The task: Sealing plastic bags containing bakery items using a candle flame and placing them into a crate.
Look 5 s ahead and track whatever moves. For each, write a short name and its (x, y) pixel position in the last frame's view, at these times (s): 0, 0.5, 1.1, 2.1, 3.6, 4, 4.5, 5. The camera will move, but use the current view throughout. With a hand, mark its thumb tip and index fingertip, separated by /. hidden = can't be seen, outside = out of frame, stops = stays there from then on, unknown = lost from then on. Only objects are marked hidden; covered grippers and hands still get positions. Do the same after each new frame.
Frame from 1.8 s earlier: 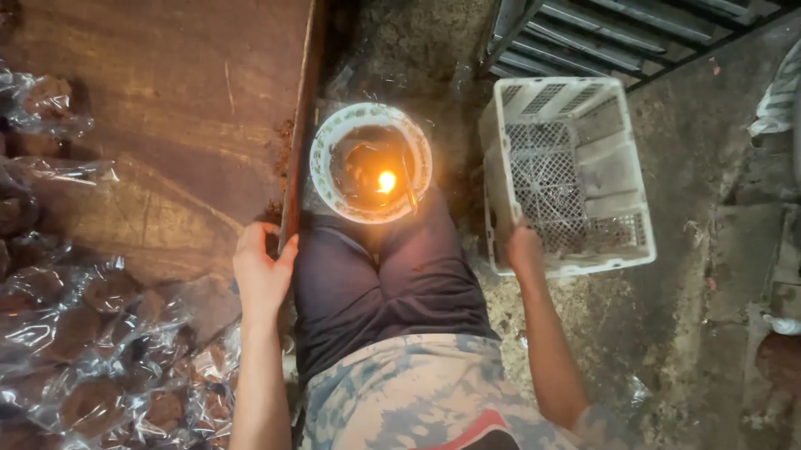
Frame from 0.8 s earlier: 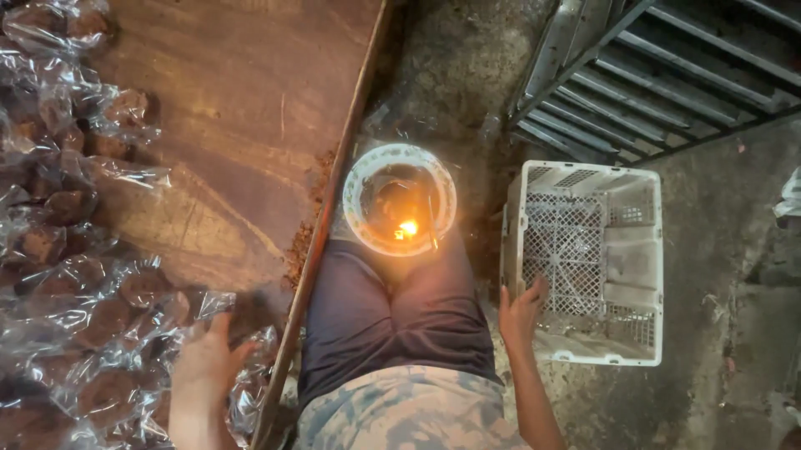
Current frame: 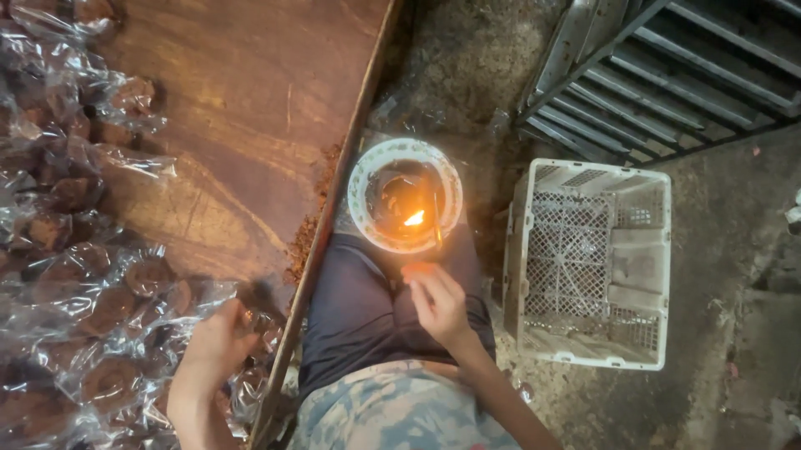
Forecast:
brown pastry in clear bag: (247, 328) (233, 262) (384, 273) (399, 285) (404, 289) (524, 275) (550, 293) (580, 313)
brown pastry in clear bag: hidden hidden (182, 298) (182, 298) (182, 298) (182, 298) (197, 293) (237, 259)
left hand: (251, 340)/(241, 331) (214, 241)/(212, 242) (357, 238)/(342, 232) (388, 253)/(376, 256) (413, 280)/(393, 281) (293, 264)/(294, 265) (211, 300)/(194, 288) (276, 272)/(230, 249)
right hand: (417, 278)/(406, 276) (407, 283)/(397, 284) (394, 281)/(399, 264) (395, 295)/(394, 276) (406, 291)/(410, 304) (500, 266)/(526, 263) (531, 258)/(542, 253) (427, 275)/(428, 272)

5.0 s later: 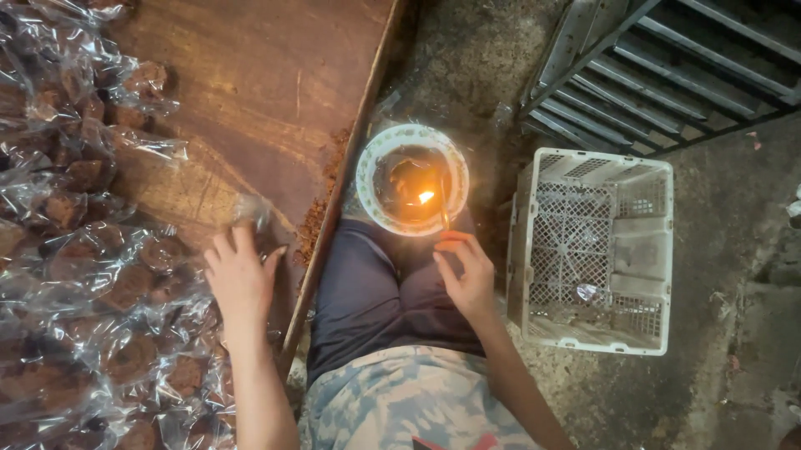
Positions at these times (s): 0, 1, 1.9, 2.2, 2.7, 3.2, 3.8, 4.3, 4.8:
brown pastry in clear bag: (248, 238) (410, 258) (403, 250) (418, 246) (417, 257) (406, 275) (589, 254) (601, 264) (601, 264)
brown pastry in clear bag: (236, 331) (236, 331) (236, 331) (236, 331) (236, 331) (236, 331) (241, 326) (261, 297) (407, 249)
left hand: (285, 252)/(241, 228) (399, 233)/(397, 240) (367, 230)/(368, 228) (381, 237)/(382, 237) (416, 241)/(410, 236) (394, 245)/(392, 245) (260, 327)/(228, 306) (250, 279)/(248, 277) (389, 233)/(383, 239)
right hand: (434, 253)/(436, 250) (415, 272)/(444, 223) (412, 254)/(425, 239) (415, 249)/(427, 238) (404, 271)/(414, 252) (407, 287)/(411, 288) (594, 240)/(598, 239) (461, 249)/(460, 252) (413, 246)/(442, 219)

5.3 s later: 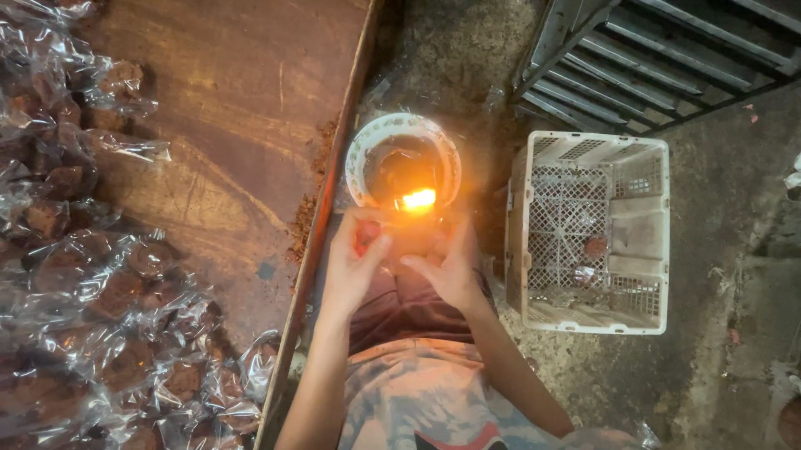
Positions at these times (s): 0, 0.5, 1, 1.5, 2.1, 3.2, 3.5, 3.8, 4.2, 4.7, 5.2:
brown pastry in clear bag: (407, 240) (395, 256) (420, 240) (412, 243) (416, 272) (570, 239) stops
brown pastry in clear bag: hidden (71, 342) (71, 342) (71, 342) (71, 342) (83, 331) (86, 328) (82, 305) (411, 242) (421, 243) (416, 255)
left hand: (389, 233)/(383, 220) (381, 223)/(385, 238) (383, 230)/(379, 224) (398, 232)/(381, 219) (420, 250)/(399, 254) (164, 318)/(85, 323) (114, 333)/(101, 329) (99, 286)/(68, 287) (399, 225)/(373, 230) (433, 254)/(411, 240) (395, 230)/(397, 243)
right hand: (388, 257)/(441, 198) (389, 278)/(392, 252) (409, 246)/(418, 238) (404, 245)/(419, 241) (413, 265)/(416, 274) (512, 233)/(511, 230) (487, 237)/(485, 233) (468, 237)/(466, 236) (417, 250)/(428, 229) (434, 238)/(445, 219) (444, 232)/(430, 248)

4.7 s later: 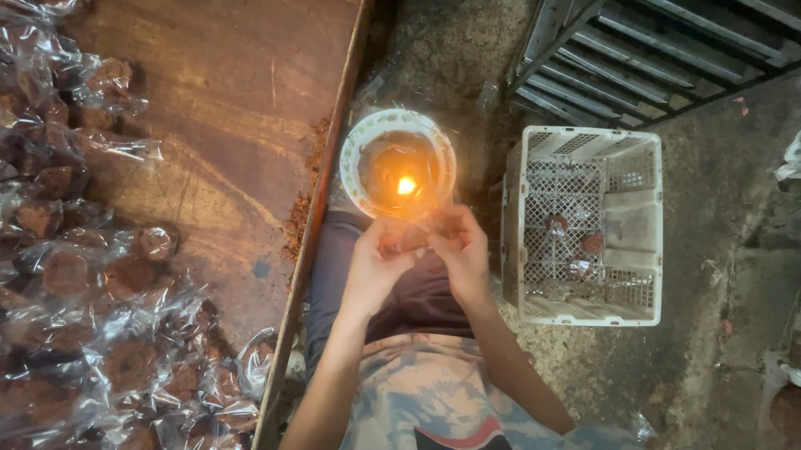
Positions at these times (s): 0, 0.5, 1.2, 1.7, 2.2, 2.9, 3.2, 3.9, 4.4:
brown pastry in clear bag: (416, 238) (411, 249) (410, 239) (402, 247) (407, 255) (396, 257) (401, 259) (413, 244) (416, 234)
left hand: (428, 248)/(405, 235) (389, 225)/(391, 238) (399, 230)/(393, 225) (405, 253)/(375, 251) (388, 233)/(350, 240) (373, 223)/(376, 236) (398, 241)/(390, 220) (339, 210)/(344, 216) (362, 219)/(366, 225)
right hand: (429, 233)/(440, 214) (439, 227)/(425, 243) (433, 221)/(428, 232) (419, 236)/(422, 241) (391, 268)/(421, 228) (393, 268)/(389, 246) (401, 269)/(402, 253) (410, 252)/(413, 238) (408, 239)/(414, 229)

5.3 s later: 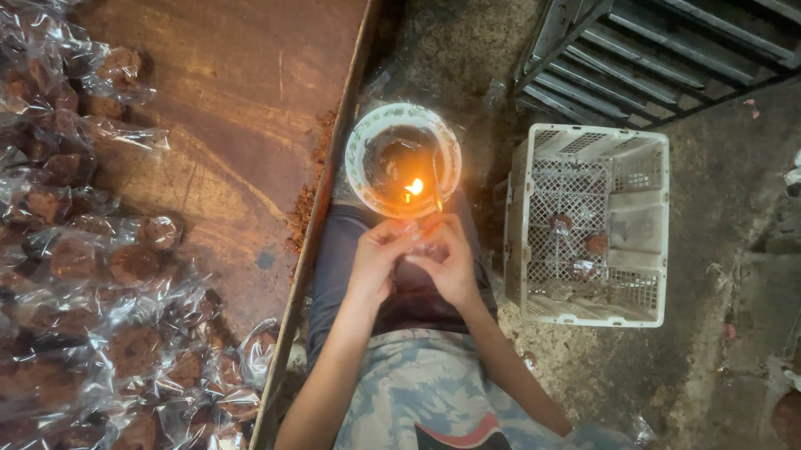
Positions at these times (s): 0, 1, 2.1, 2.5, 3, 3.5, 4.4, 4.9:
brown pastry in clear bag: (416, 244) (568, 228) (539, 210) stops
brown pastry in clear bag: (133, 264) (139, 257) (418, 233) (428, 250) (409, 253) (421, 239) (418, 247) (416, 253)
left hand: (421, 233)/(408, 237) (200, 240)/(149, 232) (410, 233)/(397, 207) (433, 241)/(424, 230) (392, 217)/(394, 235) (363, 206)/(361, 209) (413, 227)/(408, 225) (411, 231)/(401, 232)
right hand: (403, 256)/(422, 245) (581, 218)/(607, 211) (424, 231)/(431, 223) (429, 233)/(448, 242) (397, 266)/(411, 226) (414, 245)/(419, 231) (396, 257)/(412, 238) (421, 258)/(425, 271)

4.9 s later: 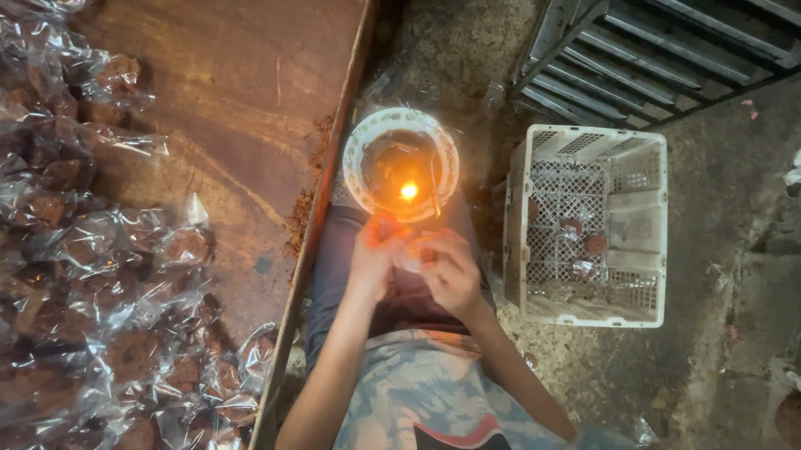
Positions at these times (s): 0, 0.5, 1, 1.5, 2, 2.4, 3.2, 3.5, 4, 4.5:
brown pastry in clear bag: (411, 254) (607, 236) hidden hidden hidden hidden hidden hidden hidden hidden
brown pastry in clear bag: (185, 246) (185, 246) (236, 229) (394, 217) (410, 245) (396, 246) (423, 230) (423, 231) (418, 244) (405, 261)
left hand: (408, 232)/(398, 233) (192, 241)/(146, 239) (260, 240)/(223, 228) (415, 240)/(384, 197) (401, 219)/(393, 225) (368, 209)/(370, 227) (363, 216)/(366, 214) (364, 218)/(368, 215) (420, 232)/(412, 230) (401, 230)/(394, 231)
right hand: (418, 258)/(421, 272) (632, 233)/(658, 230) (482, 221)/(487, 216) (400, 231)/(408, 208) (429, 222)/(428, 213) (387, 255)/(395, 229) (409, 231)/(423, 222) (409, 231)/(422, 223) (401, 255)/(417, 244) (405, 271)/(409, 276)

